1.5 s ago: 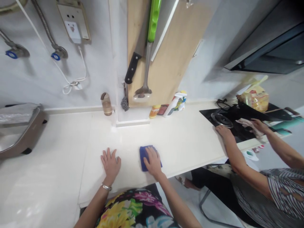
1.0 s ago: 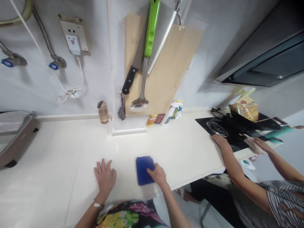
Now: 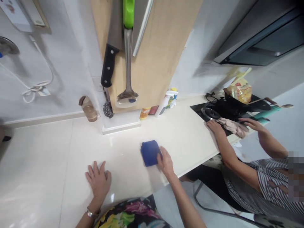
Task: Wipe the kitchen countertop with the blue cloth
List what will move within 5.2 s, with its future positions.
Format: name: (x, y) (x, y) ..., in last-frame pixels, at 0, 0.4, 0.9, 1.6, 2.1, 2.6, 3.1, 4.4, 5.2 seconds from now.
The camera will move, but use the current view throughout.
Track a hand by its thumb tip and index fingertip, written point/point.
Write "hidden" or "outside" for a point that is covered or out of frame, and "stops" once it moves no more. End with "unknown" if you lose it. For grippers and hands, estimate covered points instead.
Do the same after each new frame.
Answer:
blue cloth: (151, 153) (151, 148) (148, 128) (149, 126) (133, 151) (148, 131) (131, 138) (111, 169) (97, 156)
left hand: (106, 171)/(104, 163) (106, 171)/(104, 163) (106, 170)/(105, 161) (106, 170)/(104, 161) (106, 170)/(104, 161) (105, 171)/(104, 162) (106, 172)/(105, 162) (122, 170)/(118, 159) (109, 158)/(106, 147)
right hand: (159, 155)/(159, 148) (145, 152)/(148, 143) (144, 130)/(145, 124) (143, 129)/(142, 124) (127, 161)/(124, 151) (141, 134)/(141, 128) (124, 143)/(125, 134) (147, 178)/(143, 170) (146, 178)/(143, 170)

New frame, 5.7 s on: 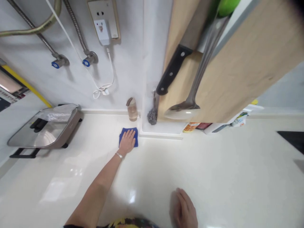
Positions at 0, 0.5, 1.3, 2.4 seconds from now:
blue cloth: (128, 137) (131, 128) (132, 146) (108, 208)
left hand: (134, 139)/(135, 131) (137, 128)/(138, 123) (138, 148)/(138, 139) (114, 217)/(122, 199)

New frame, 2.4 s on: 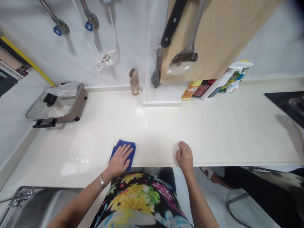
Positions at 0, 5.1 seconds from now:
blue cloth: (123, 155) (66, 132)
left hand: (129, 160)/(133, 149) (71, 126)/(65, 125)

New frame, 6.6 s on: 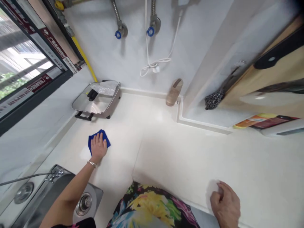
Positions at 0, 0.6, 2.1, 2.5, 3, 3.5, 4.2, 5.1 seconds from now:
blue cloth: (98, 142) (141, 148) (211, 138) (228, 158) (192, 167) (151, 171) (109, 156) (188, 178)
left hand: (104, 140)/(101, 134) (147, 152)/(148, 142) (224, 142)/(220, 131) (244, 167)/(244, 154) (203, 180)/(206, 166) (158, 181)/(162, 167) (114, 159)/(113, 148) (197, 192)/(202, 177)
right hand: (218, 193)/(218, 184) (218, 191)/(218, 181) (218, 197)/(223, 181) (217, 196)/(221, 180) (229, 199)/(223, 191) (224, 197)/(221, 189) (225, 197)/(220, 189) (234, 201)/(228, 190)

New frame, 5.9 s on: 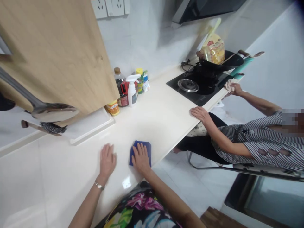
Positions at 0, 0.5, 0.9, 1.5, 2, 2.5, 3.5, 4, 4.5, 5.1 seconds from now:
blue cloth: (141, 154) (161, 148) (173, 132) (157, 113) (147, 104) (144, 101) (140, 129) (133, 122) (126, 117) (127, 118)
left hand: (114, 154)/(113, 146) (104, 155)/(99, 148) (104, 155)/(99, 147) (102, 156)/(99, 147) (101, 157)/(98, 147) (101, 159)/(98, 149) stops
right hand: (133, 157)/(134, 146) (155, 152)/(156, 141) (167, 134)/(169, 126) (150, 113)/(153, 108) (142, 105)/(142, 100) (138, 103)/(138, 98) (138, 132)/(137, 124) (127, 125)/(129, 118) (121, 120)/(123, 114) (122, 121)/(123, 114)

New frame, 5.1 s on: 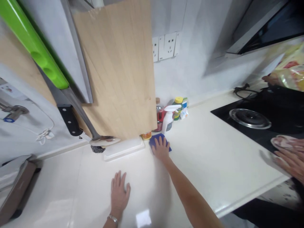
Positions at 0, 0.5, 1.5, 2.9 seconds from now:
blue cloth: (160, 144) (157, 180) (145, 192) (96, 162)
left hand: (126, 185)/(125, 174) (127, 185)/(125, 175) (157, 207)/(156, 188) (103, 163)/(102, 155)
right hand: (153, 146)/(156, 139) (148, 185)/(152, 171) (177, 204)/(176, 191) (175, 204)/(176, 192)

